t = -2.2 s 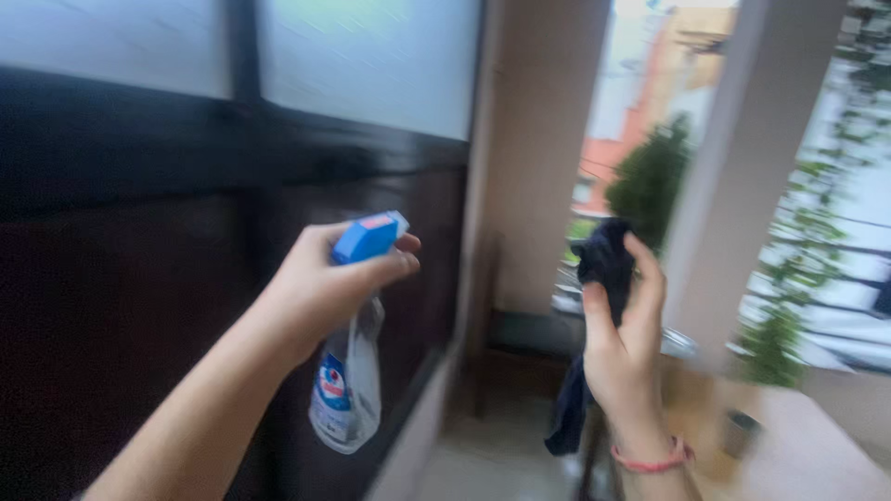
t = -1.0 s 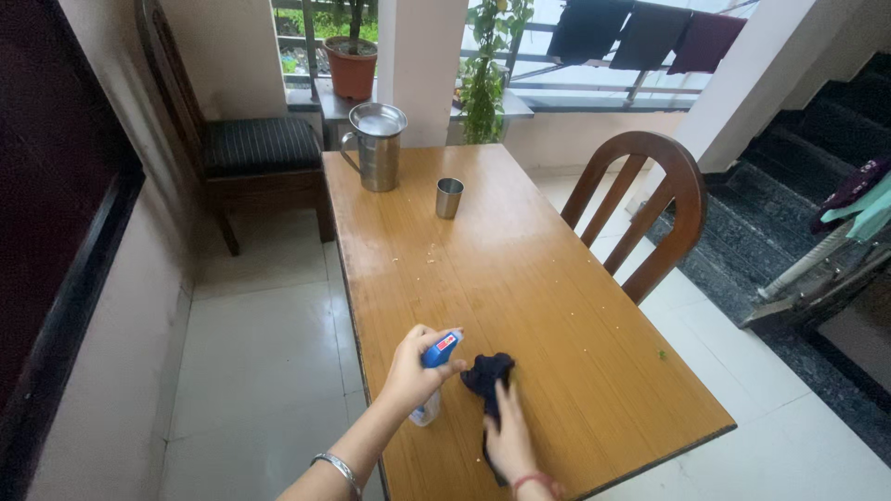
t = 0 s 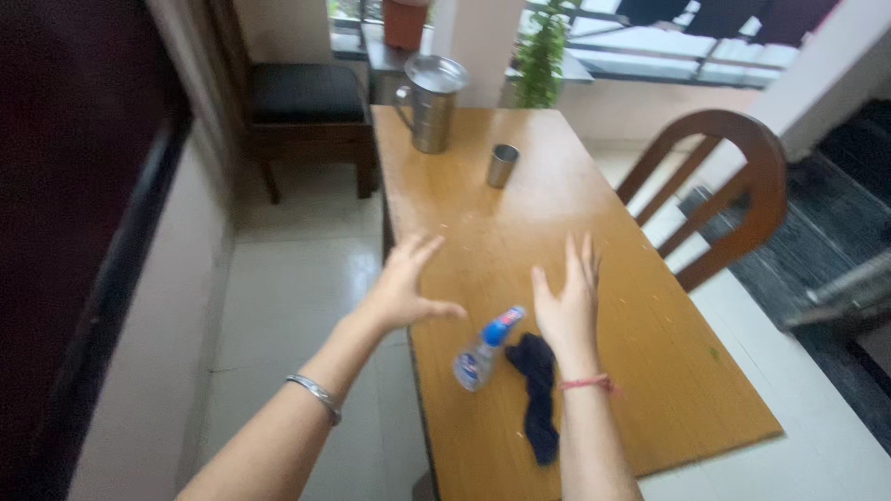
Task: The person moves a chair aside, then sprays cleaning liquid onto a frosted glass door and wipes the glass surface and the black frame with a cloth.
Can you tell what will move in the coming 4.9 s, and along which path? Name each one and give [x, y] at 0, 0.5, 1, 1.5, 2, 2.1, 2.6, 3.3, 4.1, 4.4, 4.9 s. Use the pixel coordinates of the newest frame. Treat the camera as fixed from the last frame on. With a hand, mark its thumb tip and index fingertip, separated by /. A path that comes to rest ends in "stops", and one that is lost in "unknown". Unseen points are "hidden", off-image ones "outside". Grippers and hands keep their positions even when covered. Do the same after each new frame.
wooden chair with striped black seat: [292, 97] [292, 97] [292, 97] [292, 97] [292, 97] [292, 97] [345, 88] [351, 98] [350, 104] [342, 94] [320, 52]
left hand: [459, 319]/[438, 239] [245, 212]/[218, 148] [243, 107]/[221, 61] [293, 53]/[278, 26] [328, 65]/[306, 46] [332, 63]/[307, 42] [318, 70]/[313, 64] [325, 72]/[324, 68] [315, 81]/[313, 75] [301, 80]/[295, 70] outside/[270, 15]
right hand: [536, 274]/[571, 238] [351, 208]/[388, 164] [363, 120]/[393, 94] [363, 78]/[384, 63] [387, 91]/[394, 109] [392, 104]/[396, 124] [398, 128]/[394, 146] [400, 137]/[395, 147] [402, 152]/[399, 162] [391, 134]/[389, 145] [275, 34]/[285, 42]

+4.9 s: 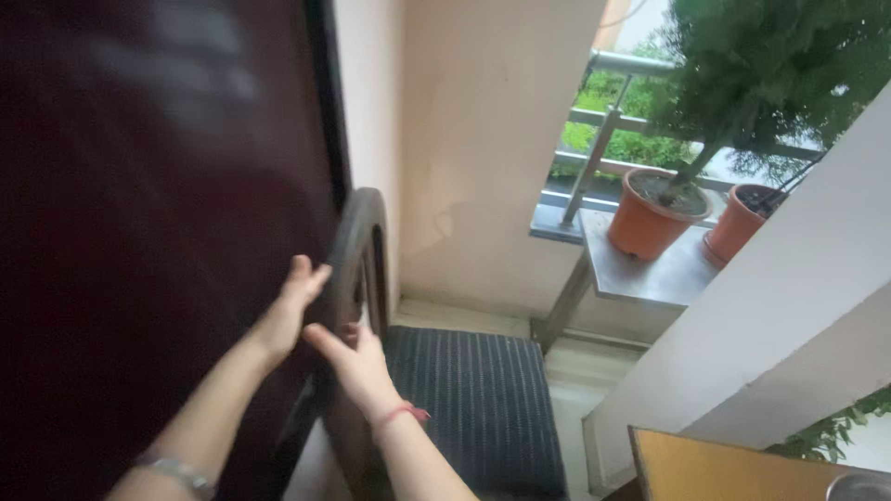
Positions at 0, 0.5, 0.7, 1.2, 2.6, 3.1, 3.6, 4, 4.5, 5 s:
wooden chair with striped black seat: [425, 404] [414, 422] [412, 440] [409, 465] [408, 423] [425, 404] outside outside outside hidden
left hand: [294, 260]/[324, 268] [271, 351]/[274, 319] [296, 372]/[280, 301] [281, 498]/[259, 346] [320, 266]/[330, 279] [382, 251]/[378, 267] [461, 394]/[405, 393] outside unknown
right hand: [320, 334]/[351, 319] [311, 412]/[331, 385] [313, 473]/[322, 432] outside/[357, 490] [300, 455]/[313, 344] [438, 452]/[412, 374] outside/[564, 484] outside unknown

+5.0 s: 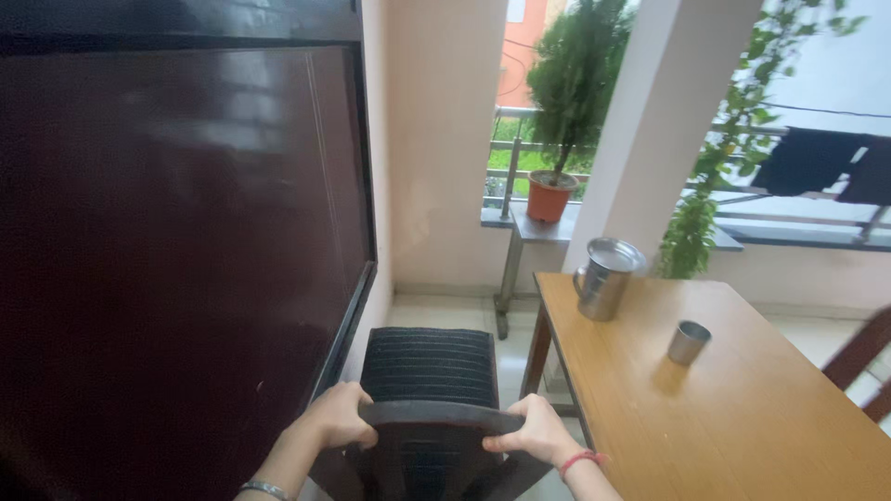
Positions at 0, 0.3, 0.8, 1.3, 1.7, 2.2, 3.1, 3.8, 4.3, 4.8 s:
wooden chair with striped black seat: [432, 413] outside outside hidden hidden hidden hidden hidden hidden hidden
left hand: [364, 445]/[369, 436] outside outside unknown
right hand: [491, 450]/[501, 438] outside outside unknown

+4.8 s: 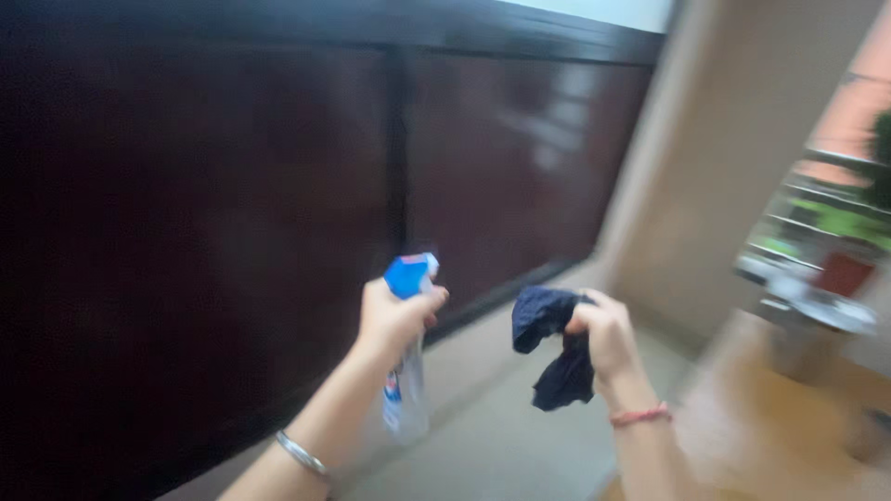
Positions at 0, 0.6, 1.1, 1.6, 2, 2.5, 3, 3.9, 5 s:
clear spray bottle with blue nozzle: [406, 359] [3, 62] outside outside outside outside outside hidden outside
dark navy cloth: [557, 341] [310, 121] [283, 62] [242, 37] [187, 98] [134, 79] outside outside outside
left hand: [439, 292]/[432, 287] [50, 15]/outside [20, 6]/outside outside outside outside outside unknown
right hand: [577, 323]/[564, 311] [275, 75]/[282, 57] outside outside [179, 53]/[168, 41] [119, 25]/[90, 10] outside unknown

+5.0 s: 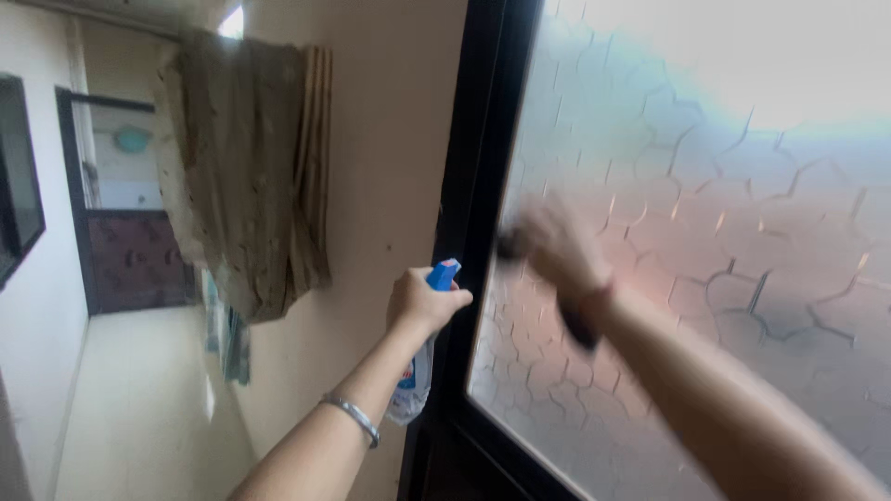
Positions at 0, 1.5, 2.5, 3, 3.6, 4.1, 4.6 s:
clear spray bottle with blue nozzle: [420, 348] [458, 284] [523, 304] [660, 269] [796, 290] outside outside
dark navy cloth: [543, 267] [546, 229] [599, 303] outside outside outside hidden
left hand: [466, 297]/[452, 296] [506, 226]/[491, 230] [580, 249]/[563, 254] [742, 203]/[714, 213] outside/[876, 213] outside outside
right hand: [535, 249]/[525, 237] [558, 252]/[537, 233] [608, 321]/[595, 308] outside outside outside unknown

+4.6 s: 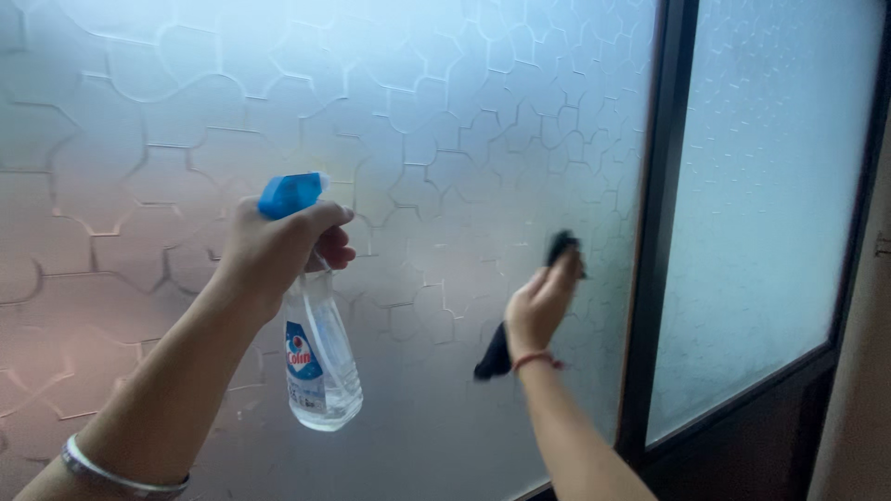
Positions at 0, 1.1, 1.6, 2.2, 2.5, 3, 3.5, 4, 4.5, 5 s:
clear spray bottle with blue nozzle: [315, 312] [413, 283] [386, 297] [263, 306] [238, 310] [93, 278] outside outside outside outside
dark navy cloth: [550, 278] [576, 406] [577, 310] [309, 147] [581, 234] [437, 26] outside outside [506, 13] outside
left hand: [346, 214]/[340, 226] [449, 202]/[439, 213] [418, 210]/[412, 222] [304, 211]/[291, 219] [289, 206]/[275, 217] [152, 155]/[124, 166] outside outside outside outside
right hand: [542, 264]/[567, 241] [583, 380]/[604, 362] [596, 275]/[613, 274] [342, 162]/[313, 135] [591, 204]/[604, 195] [429, 59]/[435, 20] [193, 2]/outside outside outside outside

